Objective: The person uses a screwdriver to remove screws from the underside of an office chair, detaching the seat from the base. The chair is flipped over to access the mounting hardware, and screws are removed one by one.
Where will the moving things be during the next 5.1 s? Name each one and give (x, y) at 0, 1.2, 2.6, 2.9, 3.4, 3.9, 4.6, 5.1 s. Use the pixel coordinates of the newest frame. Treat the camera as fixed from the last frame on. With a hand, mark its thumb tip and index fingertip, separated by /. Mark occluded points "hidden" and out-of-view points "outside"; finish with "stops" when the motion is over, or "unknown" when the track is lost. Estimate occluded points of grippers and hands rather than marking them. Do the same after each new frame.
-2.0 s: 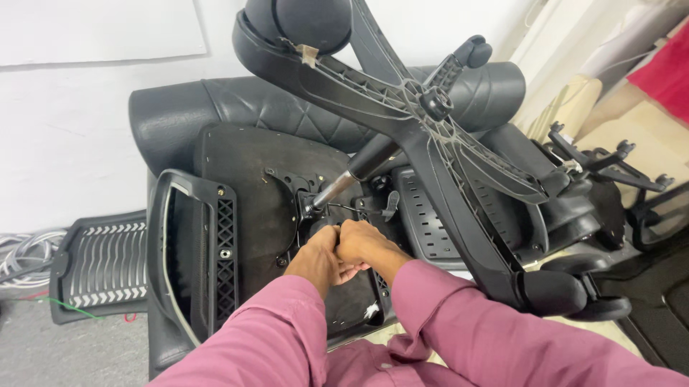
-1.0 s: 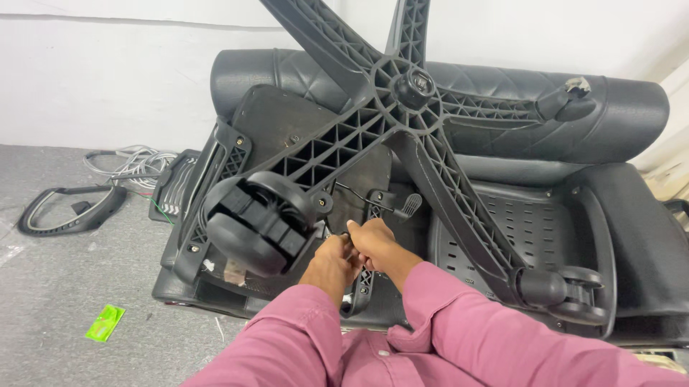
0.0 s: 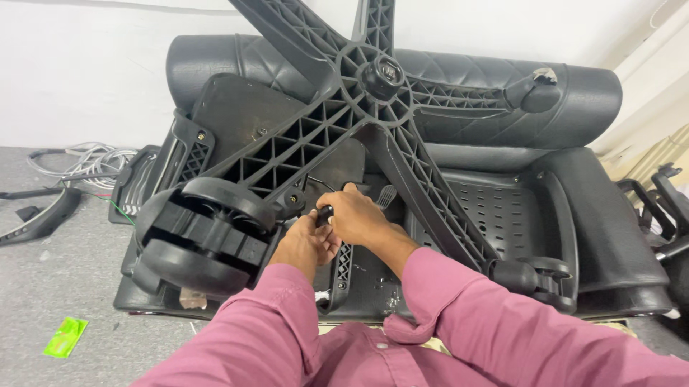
black-handled screwdriver: (324, 215) (337, 210) (333, 231) (333, 228) (339, 217) (335, 219) (344, 212) (347, 215)
left hand: (313, 212)/(324, 222) (319, 208)/(333, 212) (321, 214)/(332, 218) (329, 210)/(341, 212) (326, 208)/(340, 212) (324, 205)/(337, 209) (326, 208)/(338, 209) (330, 210)/(340, 214)
right hand: (321, 215)/(324, 204) (335, 215)/(349, 203) (332, 210)/(356, 234) (334, 217)/(351, 242) (329, 210)/(349, 203) (340, 211)/(358, 227) (342, 218)/(352, 206) (347, 215)/(350, 206)

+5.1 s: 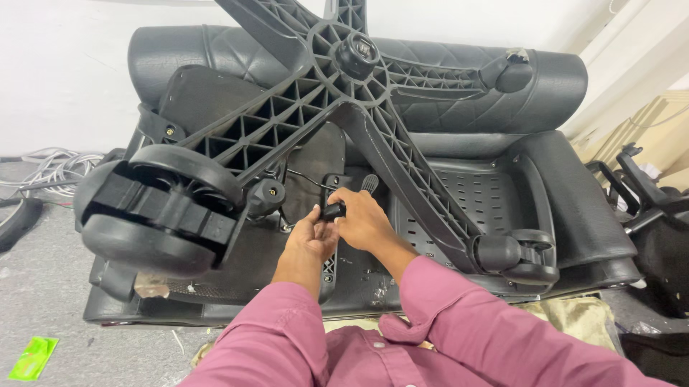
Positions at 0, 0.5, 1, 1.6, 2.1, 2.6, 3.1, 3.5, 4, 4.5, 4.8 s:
right hand: (331, 212)/(333, 202) (321, 208)/(342, 198) (329, 206)/(347, 228) (330, 210)/(345, 213) (333, 211)/(353, 223) (326, 212)/(337, 201) (322, 212)/(341, 190) (322, 206)/(343, 190) (329, 206)/(346, 213) (331, 215)/(339, 202) (334, 212)/(344, 207)

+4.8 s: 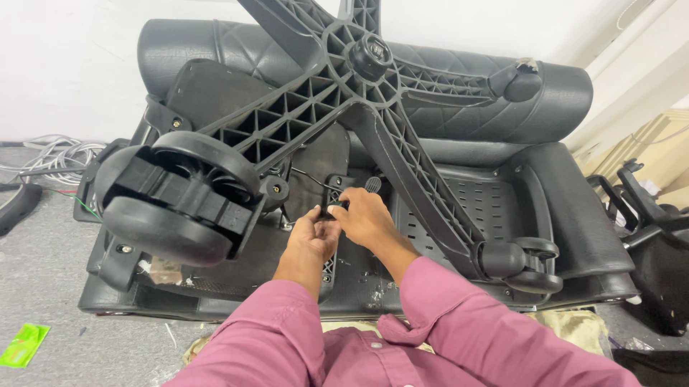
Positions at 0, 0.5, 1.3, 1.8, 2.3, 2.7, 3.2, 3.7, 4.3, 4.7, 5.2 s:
right hand: (332, 209)/(343, 205) (329, 205)/(335, 198) (329, 208)/(342, 208) (327, 204)/(341, 212) (328, 210)/(335, 202) (326, 209)/(332, 191) (330, 203)/(342, 206) (327, 203)/(338, 195) (325, 205)/(334, 200) (325, 206)/(334, 199) (331, 209)/(343, 212)

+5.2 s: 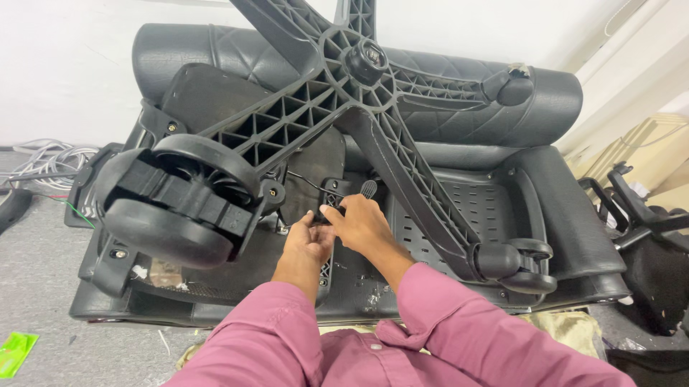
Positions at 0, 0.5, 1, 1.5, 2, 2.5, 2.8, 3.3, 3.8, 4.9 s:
left hand: (309, 212)/(321, 217) (306, 211)/(320, 214) (308, 212)/(322, 213) (307, 210)/(319, 211) (306, 213)/(315, 217) (308, 211)/(314, 220) (308, 212)/(314, 223) (294, 214)/(309, 214) (271, 218)/(289, 218) (261, 207)/(288, 218)
right hand: (328, 212)/(341, 214) (324, 208)/(338, 200) (329, 211)/(341, 217) (325, 206)/(335, 201) (328, 218)/(340, 210) (329, 219)/(336, 212) (330, 219)/(336, 215) (332, 219)/(341, 214) (337, 215)/(346, 211) (343, 203)/(353, 202)

